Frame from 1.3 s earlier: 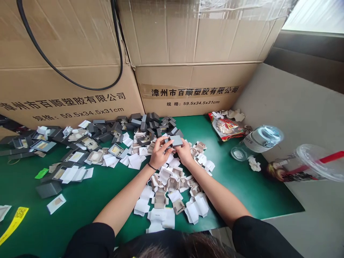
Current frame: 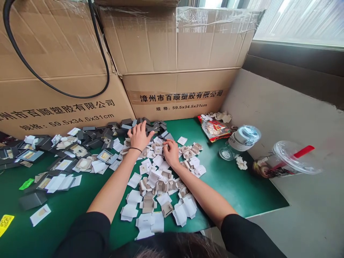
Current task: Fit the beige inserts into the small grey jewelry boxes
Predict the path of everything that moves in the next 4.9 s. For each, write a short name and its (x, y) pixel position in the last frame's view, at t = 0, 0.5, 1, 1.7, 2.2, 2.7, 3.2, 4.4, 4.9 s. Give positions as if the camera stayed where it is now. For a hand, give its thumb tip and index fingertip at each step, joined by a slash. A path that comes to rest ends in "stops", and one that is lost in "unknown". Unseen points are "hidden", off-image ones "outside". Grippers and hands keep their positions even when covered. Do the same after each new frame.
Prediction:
small grey jewelry box: hidden (132, 133) (132, 134) (122, 137) (143, 148) (140, 158) (144, 159) (145, 169) (147, 170)
left hand: (152, 131)/(145, 121) (137, 137)/(132, 130) (131, 133)/(131, 138) (117, 137)/(122, 141) (136, 144)/(145, 151) (138, 151)/(140, 158) (143, 152)/(146, 157) (151, 154)/(160, 155) (154, 155)/(157, 160)
right hand: (166, 146)/(163, 145) (166, 147)/(163, 146) (165, 149)/(161, 148) (164, 149)/(160, 149) (157, 153)/(156, 149) (161, 147)/(161, 149) (166, 148)/(166, 149) (161, 146)/(159, 144) (164, 143)/(161, 143)

